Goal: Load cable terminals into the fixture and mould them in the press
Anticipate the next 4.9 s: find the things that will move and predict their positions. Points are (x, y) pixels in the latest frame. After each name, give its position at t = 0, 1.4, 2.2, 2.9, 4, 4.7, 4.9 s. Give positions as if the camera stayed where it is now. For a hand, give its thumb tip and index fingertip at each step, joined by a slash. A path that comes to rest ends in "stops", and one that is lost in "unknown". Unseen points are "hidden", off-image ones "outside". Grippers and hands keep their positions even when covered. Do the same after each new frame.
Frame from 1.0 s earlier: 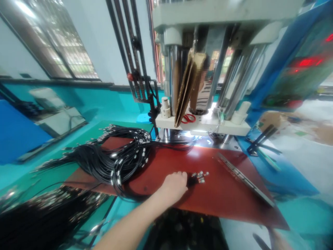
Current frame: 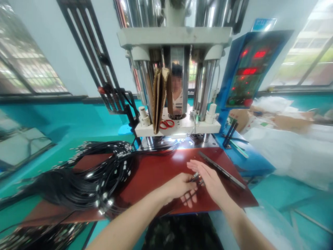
long metal fixture bar: (222, 170) (195, 171) stops
left hand: (199, 184)/(197, 189) (194, 184)/(191, 185) (195, 183)/(193, 185) (195, 180)/(192, 183) (189, 171)/(188, 172) (192, 176)/(190, 176) (193, 176)/(192, 176)
right hand: (198, 165)/(191, 162) (200, 173)/(193, 172) stops

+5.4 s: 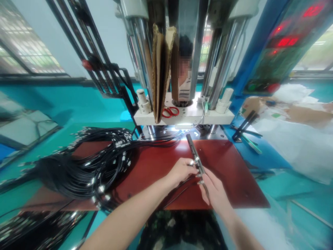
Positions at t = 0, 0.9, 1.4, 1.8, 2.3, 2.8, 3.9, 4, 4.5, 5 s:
bunch of black cables with metal terminals: (180, 182) (178, 182) (178, 180) (177, 181) (178, 181) (174, 180) stops
left hand: (200, 171)/(196, 172) (195, 166)/(193, 168) (194, 161)/(189, 165) (190, 161)/(187, 163) (190, 161)/(187, 164) (180, 146)/(179, 148) (185, 158)/(182, 156) (181, 160)/(177, 155) (180, 158)/(179, 158) (181, 157)/(178, 156)

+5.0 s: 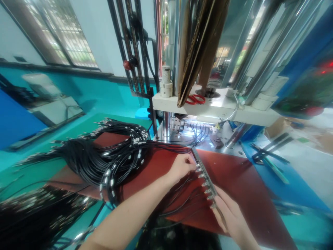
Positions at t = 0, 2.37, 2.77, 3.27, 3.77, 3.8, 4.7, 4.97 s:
long metal fixture bar: (208, 183) (212, 189) stops
bunch of black cables with metal terminals: (177, 147) (190, 146) (202, 150) (220, 177) (225, 214) (223, 218) (208, 225) (211, 228)
long metal fixture bar: (199, 125) hidden (207, 133) (221, 142) (224, 156) (228, 157) (241, 186) (234, 182)
white plastic moulding runner: hidden hidden hidden (224, 150) (233, 169) (232, 171) (224, 203) (227, 205)
left hand: (196, 168)/(193, 166) (190, 152)/(191, 148) (208, 151)/(208, 147) (229, 177)/(228, 174) (230, 210)/(221, 219) (229, 213)/(219, 222) (220, 227)/(211, 228) (221, 228)/(212, 232)
right hand: (214, 193)/(209, 185) (219, 116)/(216, 118) (227, 130)/(225, 132) (254, 155)/(248, 155) (258, 170)/(252, 170) (260, 172)/(254, 172) (262, 211)/(260, 208) (241, 217)/(236, 188)

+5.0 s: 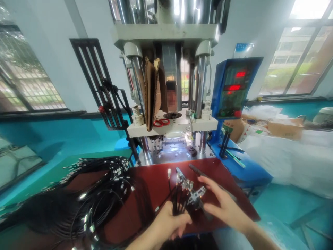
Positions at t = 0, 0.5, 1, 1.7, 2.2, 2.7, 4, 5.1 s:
bunch of black cables with metal terminals: (172, 209) (172, 209) (172, 209) (172, 209) (172, 209) (172, 209) (173, 217) (175, 176)
bunch of black cables with metal terminals: (177, 210) (146, 198) (141, 200) (74, 183) (39, 175) (63, 168) hidden hidden
left hand: (192, 215)/(191, 225) (155, 196)/(155, 207) (152, 191)/(155, 200) unknown

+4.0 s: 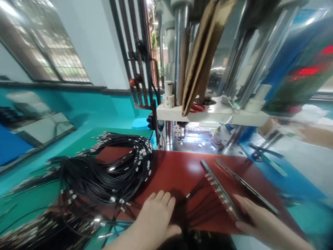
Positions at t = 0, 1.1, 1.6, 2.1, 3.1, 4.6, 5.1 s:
bunch of black cables with metal terminals: (191, 205) (197, 165) (194, 157) (198, 160) stops
long metal fixture bar: (221, 191) hidden hidden hidden (201, 135) stops
left hand: (177, 228)/(175, 202) (211, 163)/(206, 167) (202, 147)/(201, 149) (205, 150)/(204, 152) (207, 138)/(208, 134) (197, 138)/(197, 131) (198, 137)/(197, 131)

